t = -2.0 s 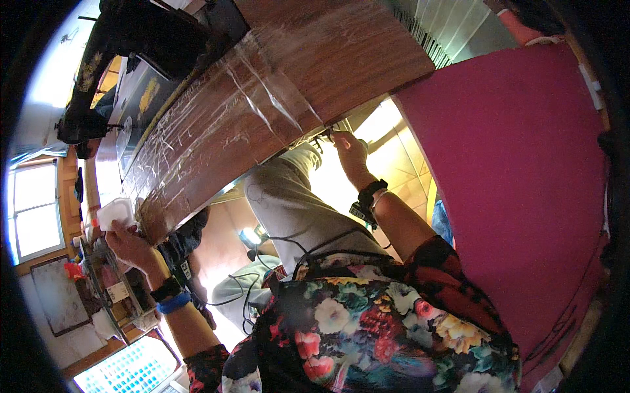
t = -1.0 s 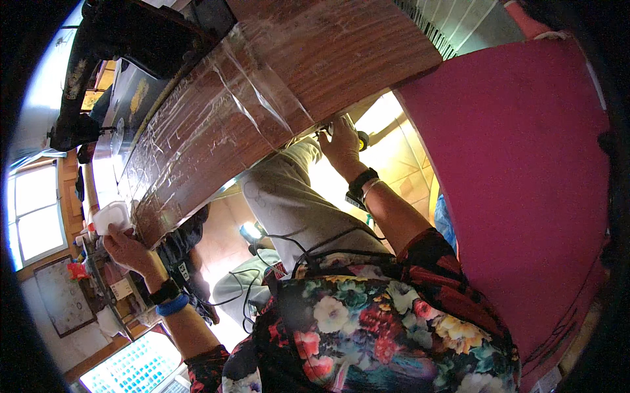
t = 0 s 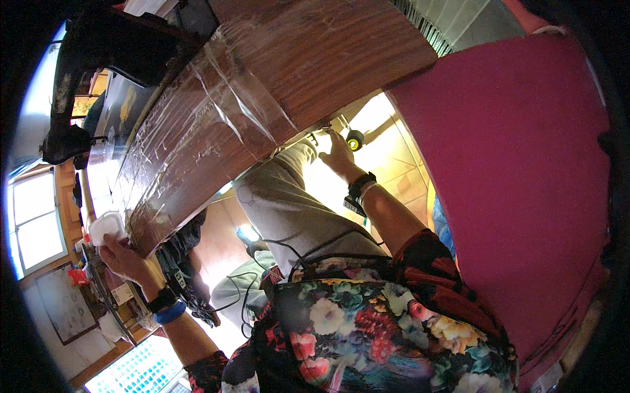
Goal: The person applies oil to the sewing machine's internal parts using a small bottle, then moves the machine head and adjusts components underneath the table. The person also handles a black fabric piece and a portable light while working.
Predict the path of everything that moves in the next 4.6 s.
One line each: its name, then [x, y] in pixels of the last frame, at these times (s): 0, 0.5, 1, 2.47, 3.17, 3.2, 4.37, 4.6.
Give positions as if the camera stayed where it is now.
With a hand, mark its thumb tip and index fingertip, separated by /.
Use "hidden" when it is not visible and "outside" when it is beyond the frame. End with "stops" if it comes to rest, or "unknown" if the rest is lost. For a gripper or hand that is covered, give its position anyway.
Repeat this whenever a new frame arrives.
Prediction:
right hand: [319, 153]/[330, 128] [320, 147]/[326, 129] [319, 150]/[326, 133] [325, 141]/[334, 126] [298, 122]/[299, 115] [295, 122]/[296, 115] [329, 151]/[328, 133] [327, 149]/[329, 133]

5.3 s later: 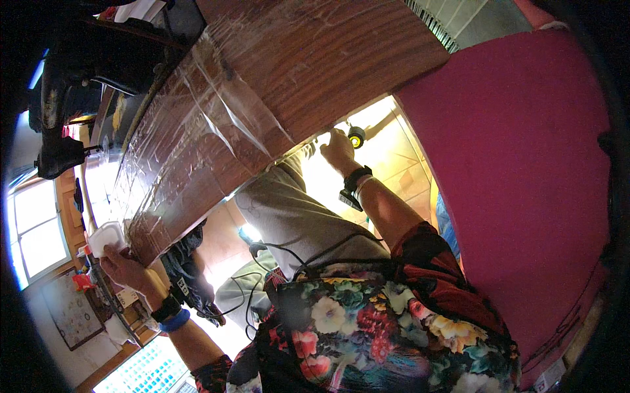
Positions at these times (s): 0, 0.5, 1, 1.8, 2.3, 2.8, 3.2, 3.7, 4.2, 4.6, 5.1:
small white oil bottle with red nozzle: [105, 238] [105, 238] [105, 238] [105, 242] [106, 242] [105, 241] [105, 239] [105, 240] [106, 239] [106, 237] [115, 225]
left hand: [104, 246]/[108, 245] [104, 246]/[110, 246] [104, 247]/[109, 246] [105, 249]/[108, 251] [103, 250]/[112, 250] [102, 248]/[109, 249] [103, 247]/[109, 247] [102, 247]/[108, 247] [102, 246]/[107, 246] [103, 245]/[111, 245] [116, 233]/[119, 230]
right hand: [322, 143]/[330, 135] [315, 133]/[325, 134] [319, 133]/[327, 130] [314, 134]/[315, 114] [317, 136]/[323, 120] [321, 140]/[327, 126] [320, 136]/[325, 126] [320, 135]/[322, 123] [315, 132]/[321, 122] [321, 138]/[325, 122] [333, 144]/[334, 128]

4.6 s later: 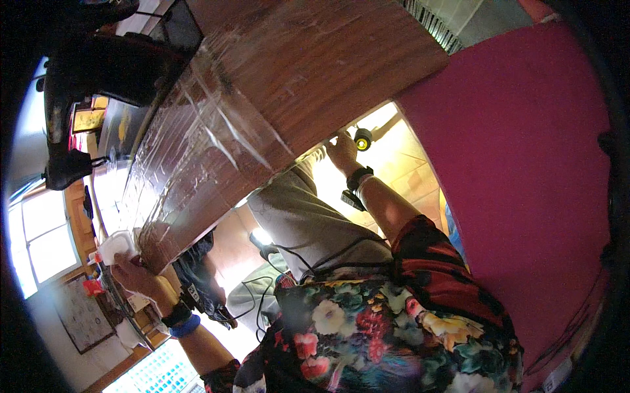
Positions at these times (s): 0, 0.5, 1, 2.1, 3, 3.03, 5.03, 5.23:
small white oil bottle with red nozzle: [116, 247] [124, 234] [160, 240] [260, 249] [250, 239] [248, 240] [271, 228] [269, 229]
left hand: [114, 254]/[121, 254] [126, 243]/[129, 240] [164, 250]/[165, 246] [261, 262]/[257, 260] [241, 284]/[236, 279] [240, 284]/[234, 280] unknown
right hand: [329, 144]/[332, 128] [341, 150]/[341, 133] [354, 139]/[353, 127] [268, 257]/[261, 251] [251, 246]/[245, 234] [248, 247]/[242, 234] [272, 234]/[264, 227] [273, 234]/[262, 228]

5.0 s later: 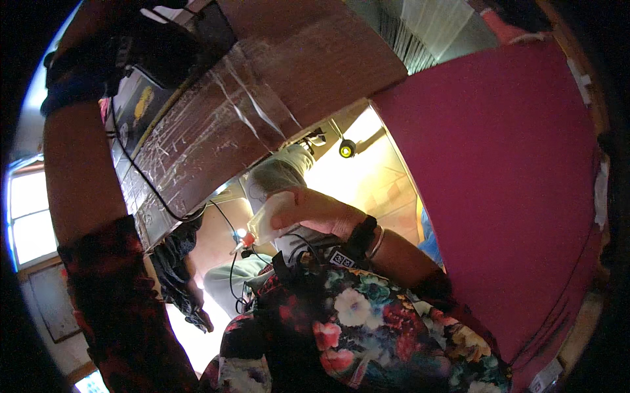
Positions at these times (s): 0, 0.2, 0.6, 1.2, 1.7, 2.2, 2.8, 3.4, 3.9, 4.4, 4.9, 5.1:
small white oil bottle with red nozzle: [270, 217] [267, 217] [272, 212] [276, 215] [306, 189] [220, 207] [185, 237] [189, 270] [225, 217] [248, 238] [248, 223] [272, 206]
right hand: [271, 224]/[261, 216] [272, 223]/[259, 216] [278, 219]/[265, 210] [276, 214]/[272, 205] [307, 184]/[301, 172] [207, 206]/[222, 198] [184, 237]/[180, 230] [243, 218]/[243, 215] [282, 220]/[282, 219] [301, 241]/[302, 239] [256, 234]/[250, 221] [274, 211]/[265, 200]

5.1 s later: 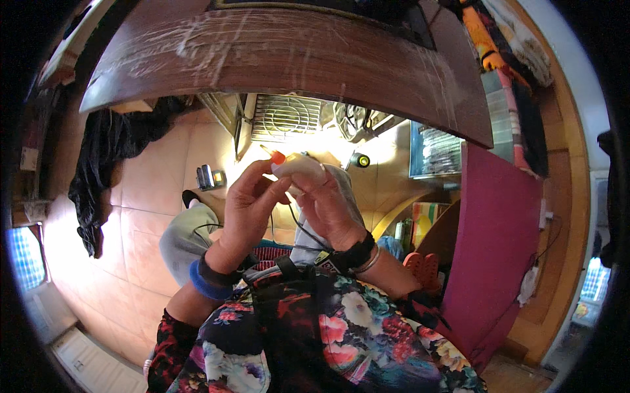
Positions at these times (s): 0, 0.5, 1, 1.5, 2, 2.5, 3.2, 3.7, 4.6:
small white oil bottle with red nozzle: [299, 170] [389, 166] [388, 164] [388, 163] [371, 179] [319, 180] [317, 190] [359, 184] [407, 153]
left hand: [287, 181]/[284, 162] [263, 53]/[276, 22] [236, 83]/[265, 30] [243, 75]/[277, 23] [251, 62]/[285, 21] [223, 61]/[275, 24] [261, 73]/[289, 42] [261, 63]/[295, 26] [242, 64]/[288, 19]
right hand: [298, 176]/[289, 159] [393, 165]/[387, 159] [377, 126]/[375, 126] [391, 164]/[385, 159] [379, 175]/[358, 152] [330, 182]/[302, 157] [320, 191]/[307, 185] [346, 196]/[341, 184] [410, 154]/[408, 150]

